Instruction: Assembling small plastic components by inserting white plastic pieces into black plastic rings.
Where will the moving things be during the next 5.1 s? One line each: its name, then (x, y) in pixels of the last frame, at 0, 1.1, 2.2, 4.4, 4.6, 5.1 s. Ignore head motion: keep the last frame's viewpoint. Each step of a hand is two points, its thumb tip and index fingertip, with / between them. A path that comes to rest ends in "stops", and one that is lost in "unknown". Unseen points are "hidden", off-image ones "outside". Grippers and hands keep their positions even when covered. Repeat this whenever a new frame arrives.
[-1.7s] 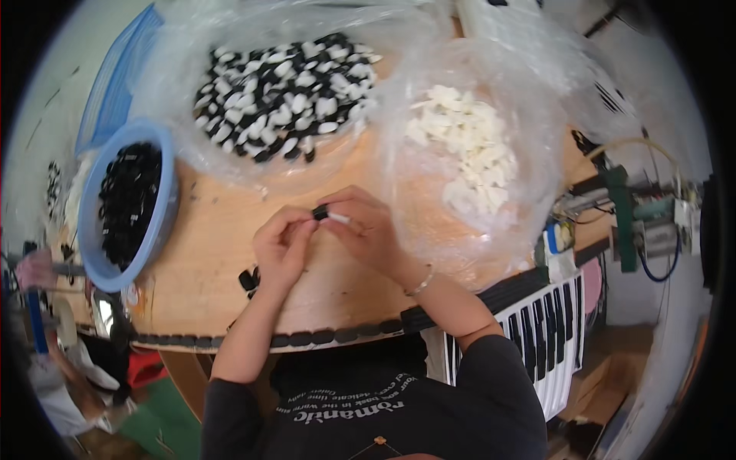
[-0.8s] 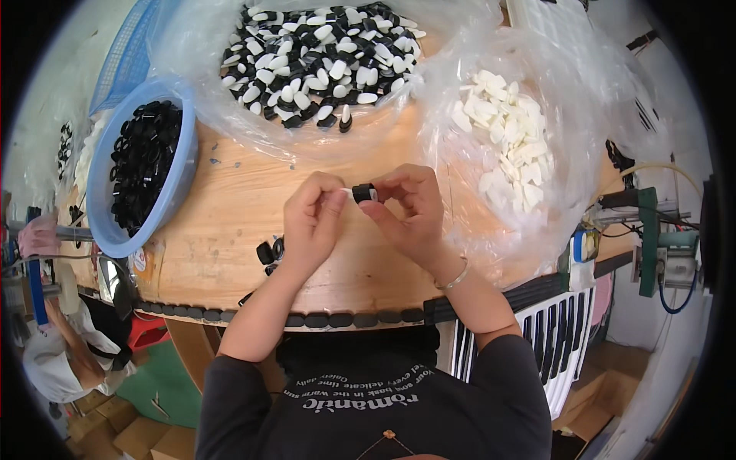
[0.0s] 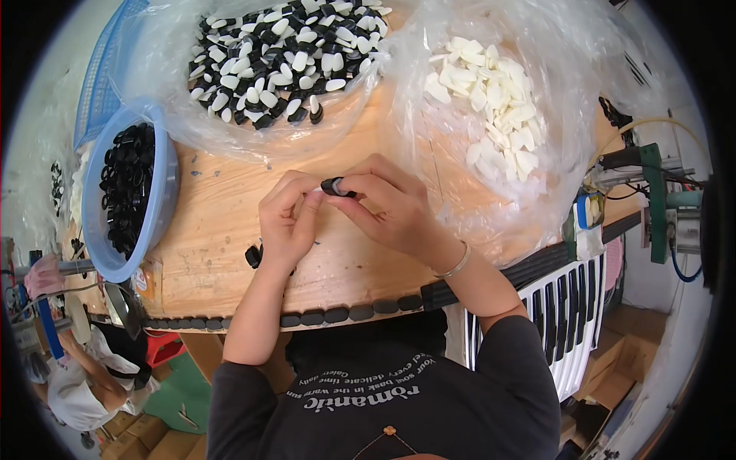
black plastic ring: (335, 186) (321, 185) (326, 192) (340, 197) (346, 207) (345, 194)
translucent plastic insert: hidden hidden (356, 180) (348, 195) (353, 205) hidden
left hand: (319, 190)/(323, 187) (328, 198)/(316, 163) (333, 196)/(313, 170) (343, 208)/(338, 179) (346, 217)/(346, 187) (340, 210)/(338, 175)
right hand: (336, 199)/(343, 188) (478, 147)/(482, 142) (374, 177)/(380, 169) (358, 191)/(362, 189) (352, 204)/(356, 195) (344, 194)/(340, 185)

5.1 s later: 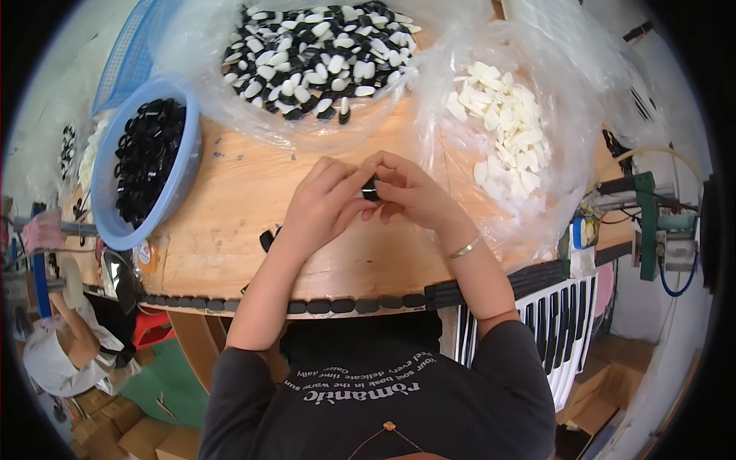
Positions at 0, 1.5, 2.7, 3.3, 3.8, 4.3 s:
black plastic ring: hidden (371, 208) (366, 184) (360, 178) (368, 171) (372, 177)
left hand: (364, 203)/(368, 170) (365, 217)/(379, 201) (364, 196)/(366, 171) (362, 192)/(354, 164) (354, 184)/(351, 172) (354, 179)/(354, 172)
right hand: (370, 189)/(366, 181) (442, 148)/(443, 144) (475, 168)/(478, 166) (377, 181)/(378, 171) (372, 180)/(362, 165) (370, 186)/(389, 166)

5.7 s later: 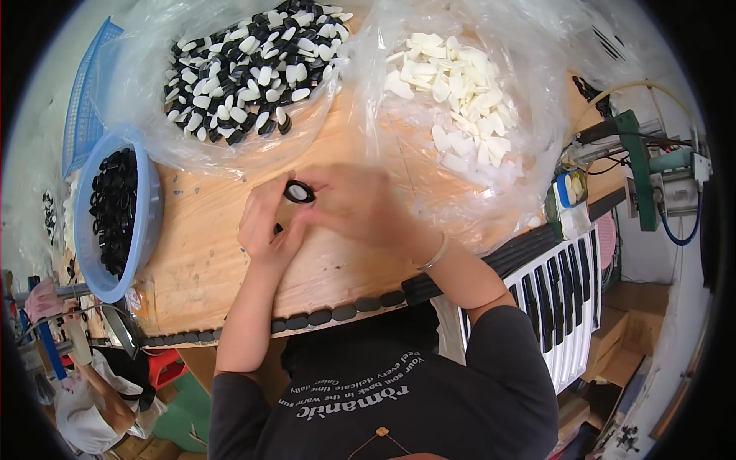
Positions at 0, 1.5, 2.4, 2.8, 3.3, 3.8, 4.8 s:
black plastic ring: (299, 192) (315, 191) (325, 198) (320, 198) (312, 192) (321, 201) (305, 191)
white plastic piece: (299, 192) (315, 191) (325, 198) (320, 198) (311, 191) (309, 191) (305, 191)
translucent plastic insert: hidden (327, 190) (348, 197) (344, 198) (356, 199) (352, 186) (345, 162)
left hand: (302, 199)/(286, 173) (316, 200)/(307, 173) (328, 208)/(320, 180) (324, 206)/(315, 178) (316, 202)/(305, 174) (327, 215)/(321, 184) (316, 206)/(303, 170)
right hand: (319, 189)/(322, 177) (331, 191)/(332, 189) (341, 197)/(346, 193) (336, 196)/(342, 194) (334, 198)/(336, 193) (337, 201)/(342, 200) (345, 165)/(337, 158)

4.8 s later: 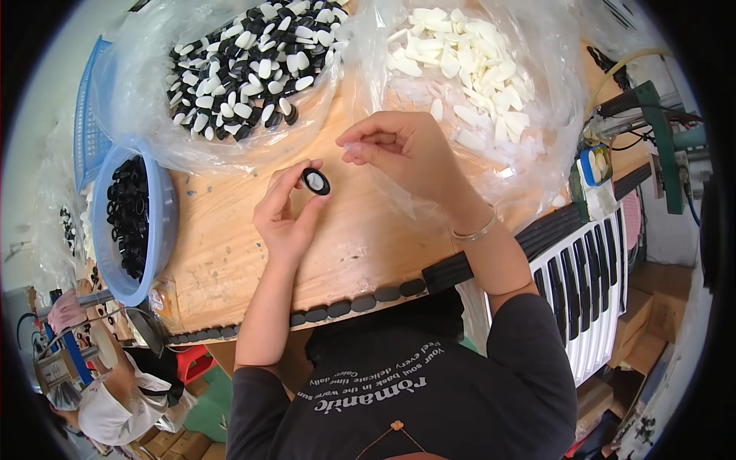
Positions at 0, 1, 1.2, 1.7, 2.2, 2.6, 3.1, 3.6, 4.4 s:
black plastic ring: (315, 182) (310, 190) (309, 193) (307, 191) (306, 193) (308, 195) (313, 190) (310, 199) (316, 198)
white plastic piece: (315, 182) (310, 190) (309, 193) (307, 191) (305, 194) (308, 195) (313, 189) (310, 197) hidden
translucent plastic insert: (351, 148) (317, 186) (312, 191) (309, 192) (305, 194) (310, 195) (314, 189) (311, 197) hidden
left hand: (328, 196)/(310, 161) (327, 191)/(298, 170) (322, 195)/(296, 172) (309, 194)/(294, 172) (311, 197)/(290, 175) (322, 196)/(293, 172) (325, 196)/(303, 170) (323, 199)/(299, 176) (325, 198)/(307, 176)
right hand: (352, 152)/(342, 145) (327, 187)/(330, 182) (327, 195)/(327, 189) (324, 204)/(324, 199) (317, 206)/(311, 196) (322, 199)/(311, 169) (325, 193)/(313, 176) (320, 205)/(309, 184) (334, 203)/(331, 198)

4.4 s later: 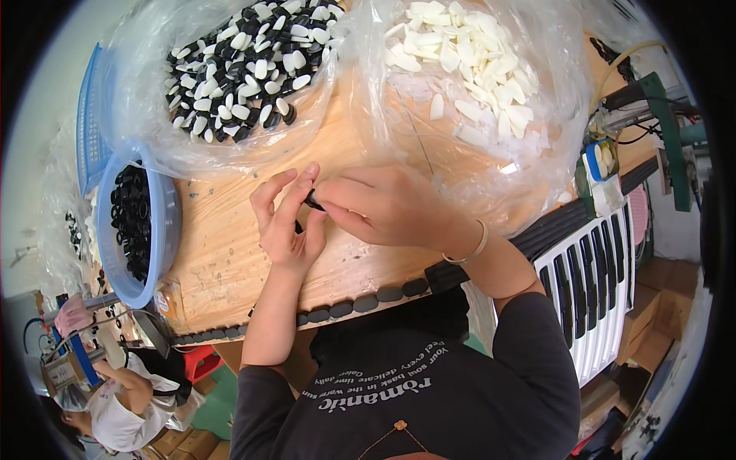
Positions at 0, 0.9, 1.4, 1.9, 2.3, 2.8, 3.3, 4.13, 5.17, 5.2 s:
black plastic ring: (314, 200) (316, 205) (311, 205) (302, 195) (316, 187) (315, 189) (285, 184) (330, 194) (315, 188) (314, 188)
white plastic piece: hidden (316, 204) (311, 204) (303, 193) (316, 187) (299, 186) (285, 184) hidden hidden hidden
translucent plastic insert: hidden (317, 202) (310, 198) (303, 193) (316, 187) (340, 166) (364, 148) hidden hidden hidden
left hand: (325, 199)/(305, 177) (328, 202)/(303, 180) (331, 202)/(305, 179) (321, 201)/(291, 161) (321, 197)/(300, 164) (319, 192)/(305, 174) (301, 192)/(275, 166) (340, 206)/(331, 174) (325, 193)/(312, 170) (324, 192)/(311, 170)
right hand: (332, 204)/(328, 200) (325, 199)/(319, 191) (321, 208)/(311, 195) (316, 216)/(304, 183) (319, 209)/(309, 174) (327, 193)/(327, 187) (386, 150)/(385, 144) (341, 191)/(343, 183) (329, 191)/(332, 182) (328, 192)/(330, 183)

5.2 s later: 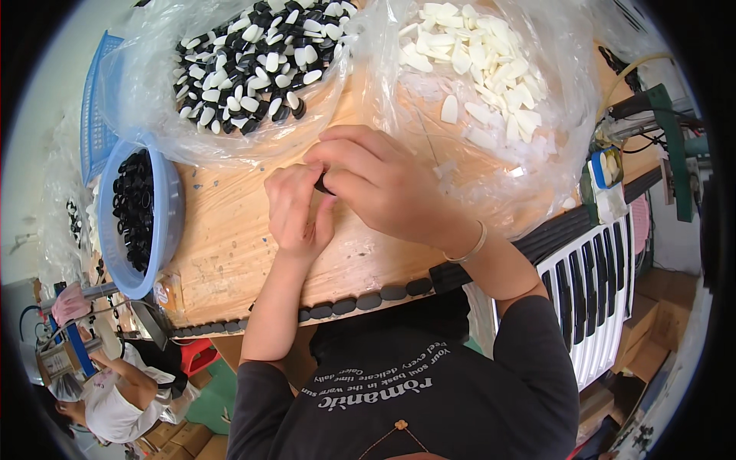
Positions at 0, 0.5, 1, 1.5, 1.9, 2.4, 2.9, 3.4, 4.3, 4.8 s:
black plastic ring: (323, 183) (323, 180) (330, 182) (309, 183) (292, 179) (299, 187) (323, 189) (319, 192) (327, 199) (328, 170)
white plastic piece: hidden (324, 178) (317, 181) (309, 183) (292, 179) (299, 187) (322, 189) (319, 192) hidden hidden
left hand: (333, 188)/(321, 165) (328, 184)/(313, 161) (342, 189)/(327, 165) (326, 190)/(299, 157) (311, 188)/(283, 155) (313, 191)/(282, 166) (335, 189)/(305, 170) (329, 192)/(302, 173) (336, 195)/(320, 175) (339, 178)/(324, 152)
right hand: (338, 187)/(341, 178) (344, 187)/(348, 178) (346, 188)/(346, 178) (372, 152)/(373, 143) (447, 160)/(447, 151) (414, 148)/(418, 139) (347, 186)/(347, 175) (337, 195)/(338, 189) (331, 200)/(322, 187) (333, 172)/(326, 165)

